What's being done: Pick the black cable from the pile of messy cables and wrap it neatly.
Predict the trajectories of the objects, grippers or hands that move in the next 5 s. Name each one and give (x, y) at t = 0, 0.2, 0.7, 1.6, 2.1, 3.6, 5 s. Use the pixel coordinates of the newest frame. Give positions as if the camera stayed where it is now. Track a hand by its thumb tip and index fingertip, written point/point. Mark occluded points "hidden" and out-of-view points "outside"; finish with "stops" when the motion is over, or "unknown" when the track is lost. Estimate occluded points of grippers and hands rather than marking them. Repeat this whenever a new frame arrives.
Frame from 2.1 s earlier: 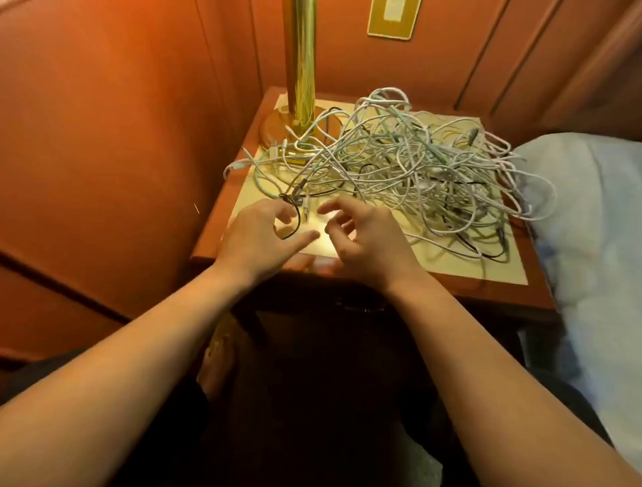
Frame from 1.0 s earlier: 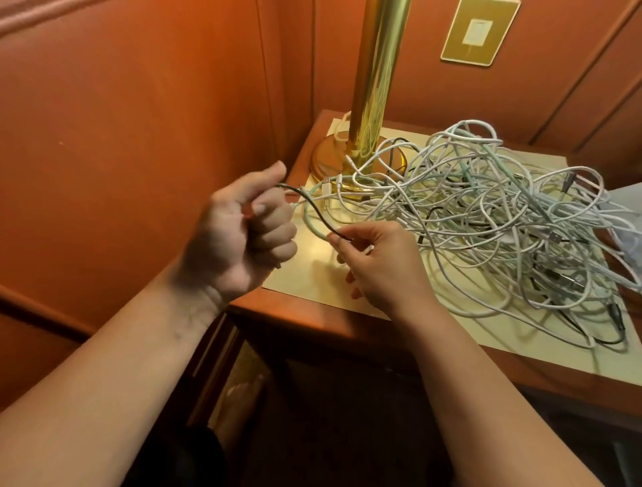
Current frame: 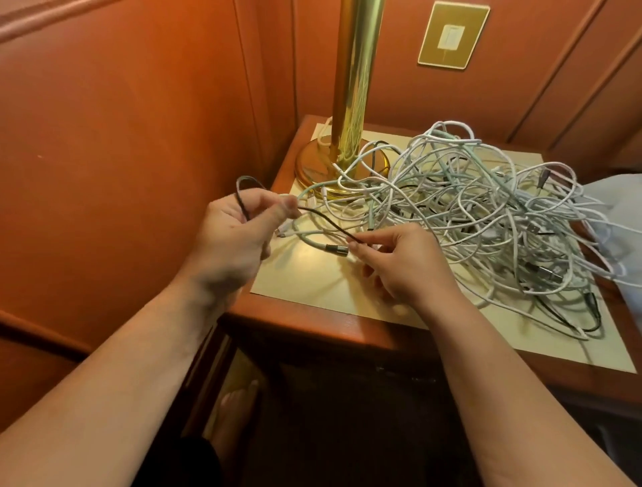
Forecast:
black cable: (301, 209) (287, 199) (314, 236) (300, 215) (340, 242) (335, 216) (326, 210)
left hand: (292, 197)/(298, 214) (256, 184)/(260, 206) (348, 249)/(342, 234) (343, 242)/(334, 241) (369, 259)/(355, 260) (371, 207)/(350, 230) (359, 204)/(347, 214)
right hand: (350, 239)/(348, 233) (350, 234)/(350, 229) (342, 247)/(342, 242) (360, 237)/(361, 232) (354, 243)/(357, 233) (369, 230)/(377, 227) (392, 229)/(395, 231)

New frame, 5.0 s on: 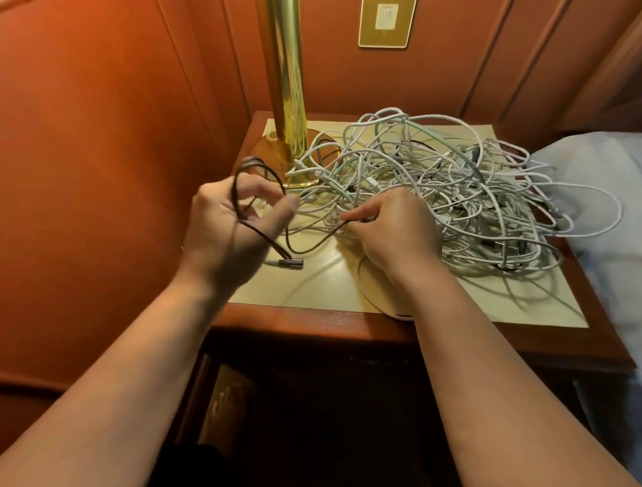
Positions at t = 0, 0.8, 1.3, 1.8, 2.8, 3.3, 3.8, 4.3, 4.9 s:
black cable: (269, 206) (327, 227) (261, 196) (291, 198) (241, 161) (234, 153) (359, 383) (346, 328) (348, 227)
left hand: (294, 196)/(286, 208) (342, 221)/(332, 235) (306, 186)/(300, 211) (318, 195)/(308, 213) (264, 154)/(280, 163) unknown
right hand: (343, 217)/(346, 218) (340, 219)/(344, 216) (345, 216)/(355, 213) (337, 219)/(348, 215) (347, 213)/(360, 213) (343, 244)/(336, 243) (422, 375)/(385, 371) (368, 304)/(361, 320) (358, 230)/(364, 246)

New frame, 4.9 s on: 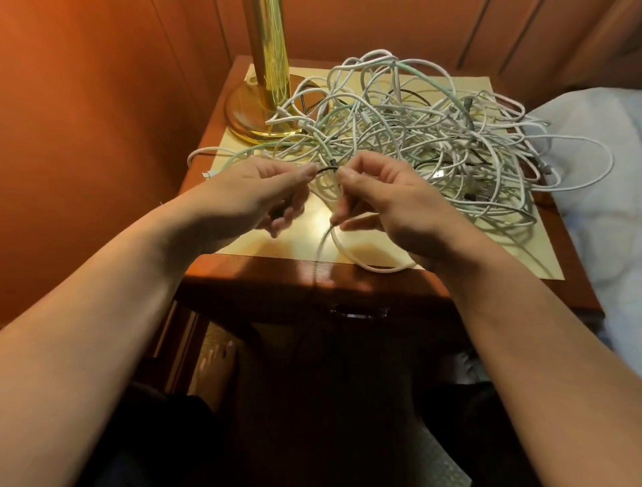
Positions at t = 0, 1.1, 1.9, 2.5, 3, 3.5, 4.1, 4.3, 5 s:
black cable: (327, 171) (311, 175) (311, 189) (320, 174) (322, 165) (302, 179) (330, 164) (306, 167) (316, 184)
left hand: (317, 170)/(303, 212) (304, 139)/(320, 181) (283, 118)/(285, 142) (325, 149)/(318, 214) (298, 122)/(278, 161) (296, 150)/(306, 189) (315, 130)/(276, 171) (288, 110)/(308, 115) (322, 149)/(310, 217)
right hand: (338, 174)/(343, 191) (317, 170)/(321, 177) (317, 189)/(319, 237) (331, 155)/(344, 178) (326, 180)/(330, 226) (349, 165)/(360, 210) (342, 155)/(338, 195) (327, 169)/(339, 209) (359, 168)/(368, 201)

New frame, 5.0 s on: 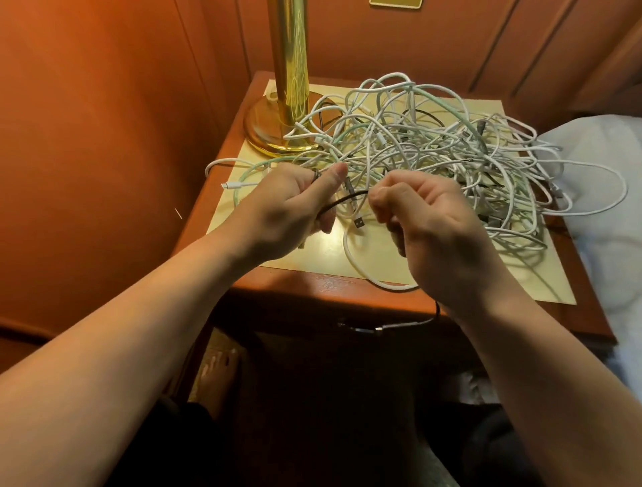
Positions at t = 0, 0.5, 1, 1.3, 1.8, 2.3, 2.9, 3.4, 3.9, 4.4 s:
black cable: (336, 201) (352, 178) (329, 207) (332, 202) (288, 176) (307, 186) (315, 197) (312, 199) (312, 183) (280, 203)
left hand: (342, 167)/(327, 232) (354, 169)/(306, 200) (354, 144)/(325, 196) (333, 137)/(321, 188) (273, 123)/(256, 165) (294, 132)/(264, 165) (314, 146)/(282, 179) (318, 141)/(318, 175) (293, 126)/(293, 162) (280, 134)/(251, 179)
right hand: (380, 188)/(387, 220) (366, 182)/(350, 201) (342, 190)/(345, 208) (345, 190)/(360, 208) (333, 246)/(345, 266) (376, 204)/(361, 198) (351, 208)/(339, 197) (341, 223)/(329, 219) (314, 285)/(333, 248) (326, 355)/(346, 348)

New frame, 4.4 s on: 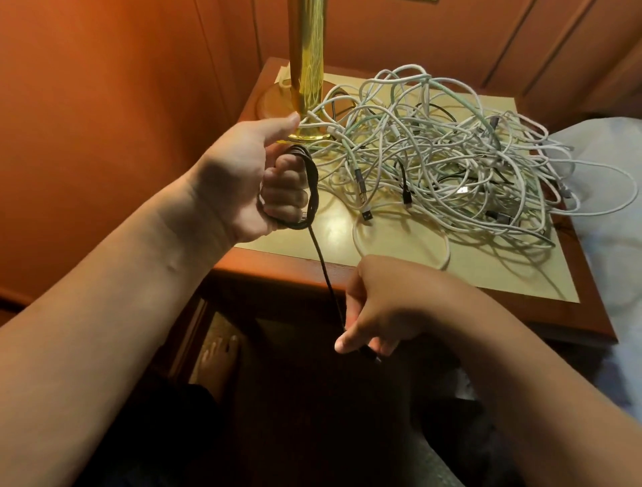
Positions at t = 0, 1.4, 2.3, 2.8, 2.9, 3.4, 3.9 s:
black cable: (296, 189) (338, 212) (393, 154) (374, 167) (376, 167) (369, 175) (360, 195)
left hand: (299, 120)/(270, 163) (344, 128)/(356, 180) (347, 209)/(341, 193) (348, 189)/(343, 156) (354, 178)/(348, 162) (358, 178)/(357, 177) (371, 202)/(345, 199)
right hand: (334, 342)/(353, 335) (356, 232)/(339, 208) (436, 127)/(443, 161) (412, 144)/(420, 179) (411, 143)/(418, 178) (402, 149)/(400, 179) (381, 165)/(378, 194)

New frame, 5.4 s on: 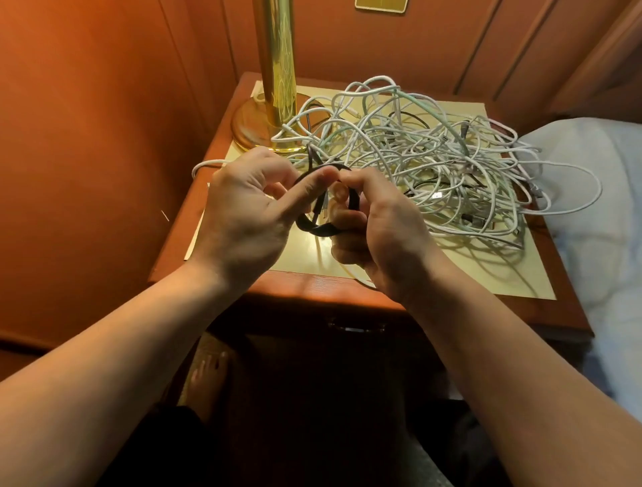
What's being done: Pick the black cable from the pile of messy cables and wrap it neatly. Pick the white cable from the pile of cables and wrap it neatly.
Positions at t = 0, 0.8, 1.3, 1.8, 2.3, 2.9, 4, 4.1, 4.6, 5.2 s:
black cable: (327, 201) (336, 202) (332, 221) (328, 220) (324, 202) (335, 203) (208, 224) (204, 231) (188, 256) (191, 256)
left hand: (326, 171)/(306, 205) (329, 173)/(321, 154) (328, 198)/(312, 187) (324, 202)/(304, 194) (323, 189)/(315, 172) (323, 185)/(344, 174) (209, 210)/(219, 206) (204, 217)/(211, 210) (198, 239)/(190, 237) (227, 160)/(221, 153)
right hand: (343, 175)/(349, 199) (354, 171)/(356, 200) (346, 186)/(363, 209) (340, 204)/(352, 199) (349, 200)/(339, 218) (352, 199)/(336, 211) (231, 218)/(229, 216) (226, 218)/(224, 220) (205, 245)/(219, 232) (251, 195)/(253, 185)

